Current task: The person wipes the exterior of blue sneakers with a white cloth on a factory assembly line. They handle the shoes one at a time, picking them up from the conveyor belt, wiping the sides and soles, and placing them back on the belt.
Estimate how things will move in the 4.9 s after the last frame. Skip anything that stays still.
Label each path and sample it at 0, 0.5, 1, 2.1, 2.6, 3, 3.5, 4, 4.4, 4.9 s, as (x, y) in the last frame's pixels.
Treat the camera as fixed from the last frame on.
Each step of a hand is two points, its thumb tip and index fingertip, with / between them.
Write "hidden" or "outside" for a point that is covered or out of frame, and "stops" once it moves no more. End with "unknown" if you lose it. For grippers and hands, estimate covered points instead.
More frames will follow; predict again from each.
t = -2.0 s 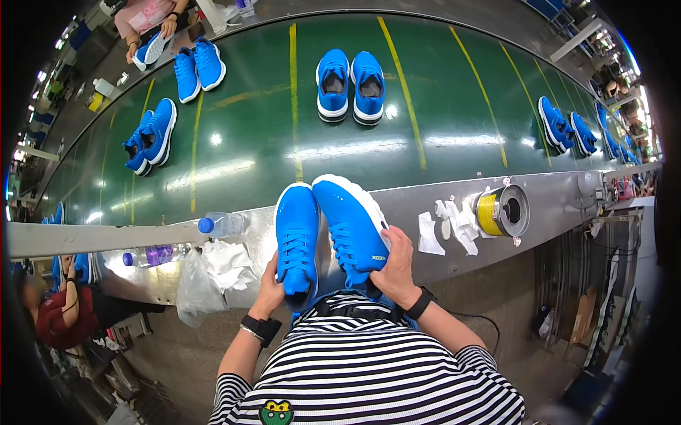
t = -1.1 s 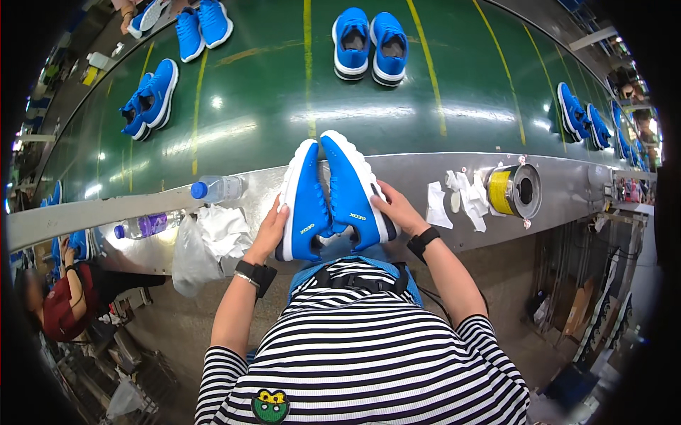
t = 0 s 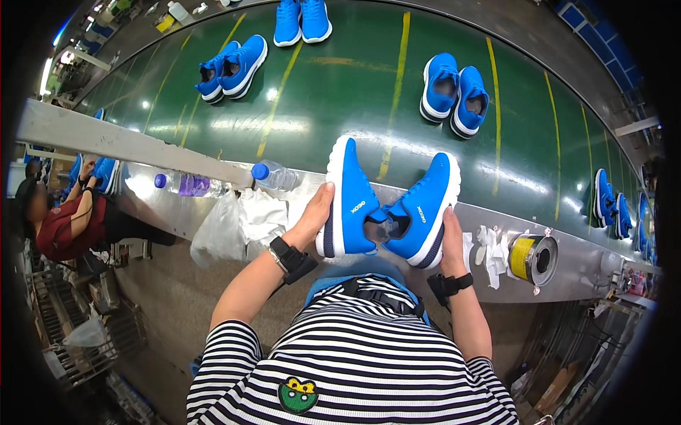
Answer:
blue sneaker, left foot: (347, 202) (338, 208) (343, 208) (345, 200) (346, 202) (347, 199) (329, 206) (318, 208) (348, 208) (348, 203)
small white cloth: (467, 249) (467, 249) (465, 240) (354, 237) (351, 240) (457, 254) (542, 263) (543, 254) (379, 229) (360, 218)
left hand: (330, 183)/(342, 187) (322, 206)/(318, 202) (328, 207)/(324, 202) (335, 208)/(324, 200) (335, 209)/(325, 201) (331, 207)/(333, 206) (310, 205)/(317, 204) (299, 211)/(308, 210) (332, 208)/(328, 200) (340, 210)/(329, 202)
right hand: (450, 209)/(438, 206) (445, 246)/(452, 240) (469, 239)/(468, 236) (349, 215)/(353, 215) (350, 223)/(349, 222) (347, 225)/(349, 224) (541, 265)/(543, 264) (545, 256)/(545, 256) (382, 226)/(382, 223) (355, 216)/(359, 215)

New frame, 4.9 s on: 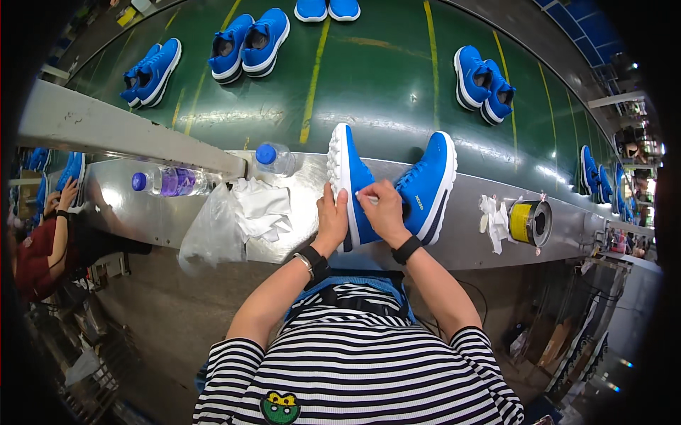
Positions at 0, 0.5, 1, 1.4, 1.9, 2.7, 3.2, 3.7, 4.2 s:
blue sneaker, left foot: (348, 183) (349, 182) (346, 182) (345, 183) (346, 184) (349, 189) (344, 185) (362, 151) (375, 154)
blue sneaker, right foot: (428, 187) (428, 187) (428, 187) (428, 187) (428, 187) (428, 187) (426, 186) (438, 161) (441, 163)
small white cloth: (370, 199) (372, 194) (362, 199) (363, 202) (366, 210) (456, 218) (460, 227) stops
left hand: (342, 192)/(324, 184) (343, 193)/(325, 184) (341, 193)/(323, 184) (339, 195)/(321, 183) (339, 195)/(322, 185) (333, 193)/(319, 183) (321, 173)/(329, 176) (335, 146)/(357, 148) (348, 151)/(374, 151)
right hand: (361, 196)/(365, 195) (363, 191)/(366, 189) (357, 195)/(357, 193) (358, 201)/(358, 199) (358, 196)/(362, 194) (463, 209)/(466, 203) (436, 185)/(430, 176) (460, 159)/(435, 151) (461, 166)/(437, 158)

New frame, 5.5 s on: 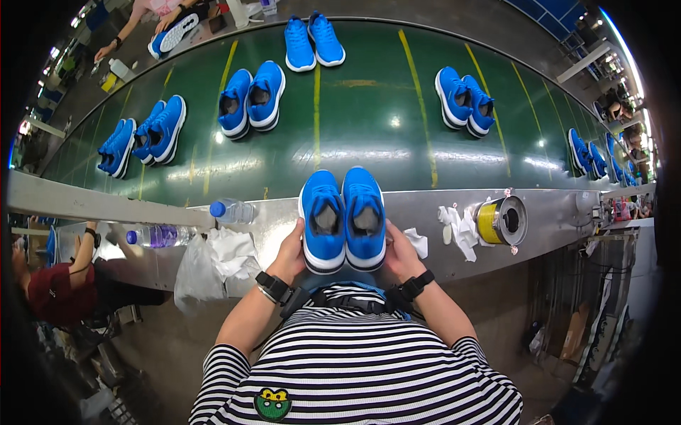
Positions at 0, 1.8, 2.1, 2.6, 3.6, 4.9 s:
blue sneaker, left foot: (322, 220) (307, 217) (323, 209) (395, 117) (419, 118) (419, 118)
blue sneaker, right foot: (364, 218) (370, 211) (366, 209) (426, 127) (447, 123) (447, 123)
blue sneaker, left foot: (452, 98) (452, 98) (452, 98) (452, 98) (473, 105) (303, 236)
blue sneaker, right foot: (478, 106) (478, 106) (478, 106) (478, 106) (489, 117) (355, 225)
left hand: (300, 219)/(319, 220) (302, 240)/(304, 227) (314, 238)/(311, 220) (375, 151)/(365, 131) (373, 160)/(366, 148) (295, 257)/(298, 243)
right hand: (389, 219)/(373, 218) (391, 231)/(378, 229) (371, 235)/(370, 221) (422, 152)/(430, 141) (481, 123)/(489, 114) (370, 248)/(364, 236)

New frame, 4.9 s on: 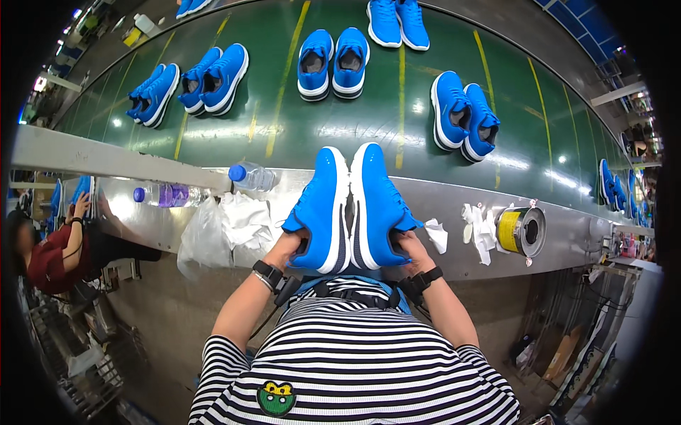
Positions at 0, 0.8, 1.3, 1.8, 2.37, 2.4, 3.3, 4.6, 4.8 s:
blue sneaker, left foot: (321, 212) (327, 213) (326, 215) (325, 209) (322, 220) (322, 220) (322, 219) (324, 181) (324, 176)
blue sneaker, right foot: (378, 209) (391, 214) (401, 220) (395, 212) (378, 216) (378, 216) (378, 219) (389, 186) (383, 177)
small white cloth: (436, 235) (436, 235) (436, 235) (427, 240) (417, 244) (425, 241) (460, 222) stops
left hand: (311, 234)/(315, 219) (311, 224)/(319, 217) (313, 240)/(308, 205) (309, 246)/(309, 211) (292, 222)/(285, 204) (292, 221)/(286, 204) (306, 218)/(304, 209) (294, 170)/(317, 171) (299, 169)/(324, 167)
right hand: (390, 236)/(385, 222) (401, 242)/(396, 230) (415, 246)/(414, 227) (405, 255)/(421, 223) (429, 244)/(431, 232) (434, 243)/(436, 232) (393, 213)/(394, 202) (414, 176)/(391, 174) (409, 173)/(385, 169)

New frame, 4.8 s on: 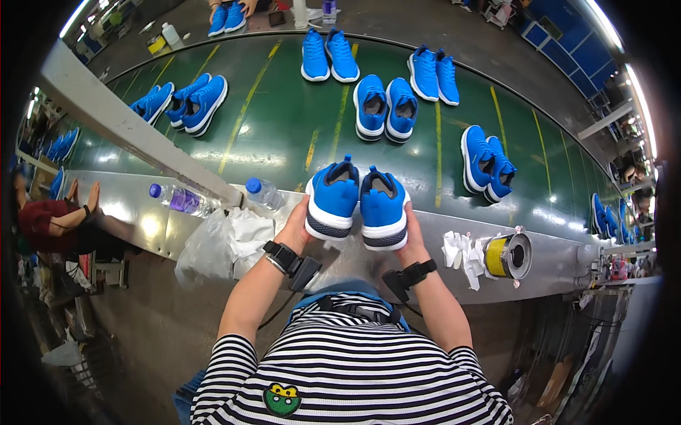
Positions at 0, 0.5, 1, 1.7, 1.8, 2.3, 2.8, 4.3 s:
blue sneaker, left foot: (332, 200) (340, 200) (349, 159) (358, 173) (359, 176) (354, 216) (341, 222) (519, 172)
blue sneaker, right foot: (383, 207) (383, 207) (396, 172) (414, 190) (415, 197) (396, 227) (382, 225) (533, 182)
blue sneaker, left foot: (369, 107) (369, 107) (369, 107) (369, 107) (369, 107) (369, 107) (369, 107) (430, 107)
blue sneaker, right foot: (400, 110) (400, 110) (400, 110) (400, 110) (400, 110) (400, 110) (400, 110) (499, 114)
left hand: (309, 192)/(331, 193) (322, 200)/(341, 199) (328, 169)/(345, 164) (327, 172)/(356, 174) (330, 173)/(356, 175) (334, 215)/(348, 215) (342, 247)/(332, 231) (424, 148)/(416, 133)
right hand: (407, 202)/(386, 198) (406, 205)/(384, 199) (411, 191)/(392, 178) (412, 201)/(396, 192) (415, 204)/(396, 194) (408, 234)/(396, 233) (368, 287)/(365, 260) (549, 206)/(555, 195)

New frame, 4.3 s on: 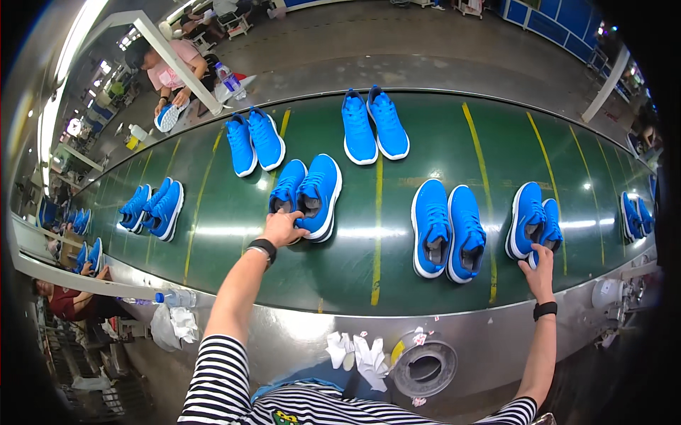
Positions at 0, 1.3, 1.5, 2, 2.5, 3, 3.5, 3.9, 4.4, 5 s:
blue sneaker, left foot: (286, 193) (218, 306) stops
blue sneaker, right foot: (318, 198) (230, 332) (241, 328) (252, 338) (252, 334) (247, 338) (245, 334) stops
small white cloth: (337, 348) (322, 373) (303, 367) (432, 362) (434, 373) (289, 344) (284, 339) (283, 344) (285, 341) (288, 335)
left hand: (308, 235)/(302, 216) (227, 349)/(221, 323) (249, 340)/(242, 307) (251, 346)/(247, 311) (256, 347)/(251, 311) (253, 351)/(254, 316) stops
right hand: (525, 266)/(535, 247) (327, 366)/(331, 369) (309, 359)/(313, 359) (434, 364)/(436, 363) (433, 371)/(438, 368) (283, 337)/(285, 335) (277, 333)/(280, 334) (277, 334)/(280, 337) (276, 334)/(279, 336) (279, 329)/(283, 328)

